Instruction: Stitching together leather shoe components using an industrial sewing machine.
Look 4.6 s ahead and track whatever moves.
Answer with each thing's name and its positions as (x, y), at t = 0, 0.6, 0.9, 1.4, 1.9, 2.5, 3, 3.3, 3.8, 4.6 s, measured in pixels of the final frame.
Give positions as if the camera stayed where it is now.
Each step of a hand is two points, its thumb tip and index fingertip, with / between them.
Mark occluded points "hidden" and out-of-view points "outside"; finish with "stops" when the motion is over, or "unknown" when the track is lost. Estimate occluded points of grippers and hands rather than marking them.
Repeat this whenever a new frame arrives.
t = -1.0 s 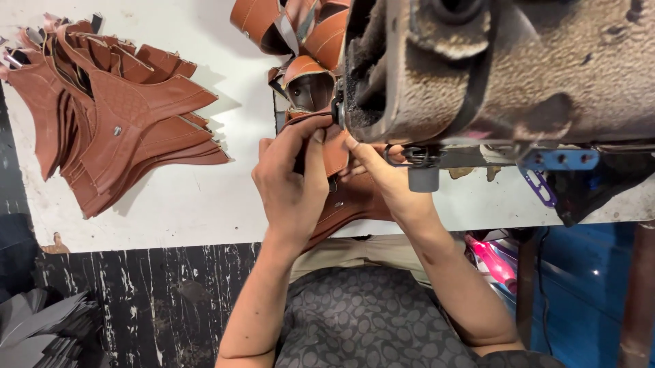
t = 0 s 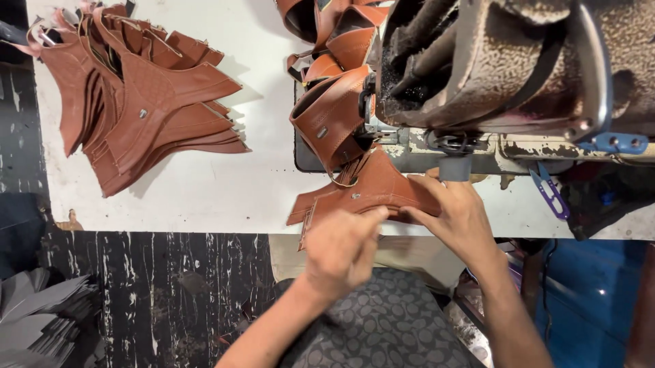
brown leather sandal upper: (370, 190) (295, 174) (284, 90) (300, 60) (320, 5) (313, 94) stops
brown leather sandal upper: hidden hidden (379, 191) (379, 191) (379, 191) (367, 192) (352, 150) (350, 145) (360, 115) (330, 101)
brown leather sandal upper: hidden hidden hidden hidden hidden hidden (373, 197) (373, 197) (373, 197) (309, 209)
left hand: (373, 225)/(378, 208) (375, 197)/(362, 170) (352, 136)/(350, 108) (357, 105)/(363, 83) (356, 62)/(352, 29) (309, 174)/(312, 151) (348, 146)/(358, 133) (347, 139)/(356, 125) (357, 96)/(368, 79) (387, 235)/(370, 197)
right hand: (408, 208)/(416, 178) (384, 178)/(375, 169) (376, 146)/(365, 146) (381, 136)/(372, 128) (390, 139)/(377, 135) (351, 199)/(360, 163) (383, 140)/(368, 142) (379, 139)/(364, 141) (389, 141)/(380, 143) (388, 206)/(384, 189)

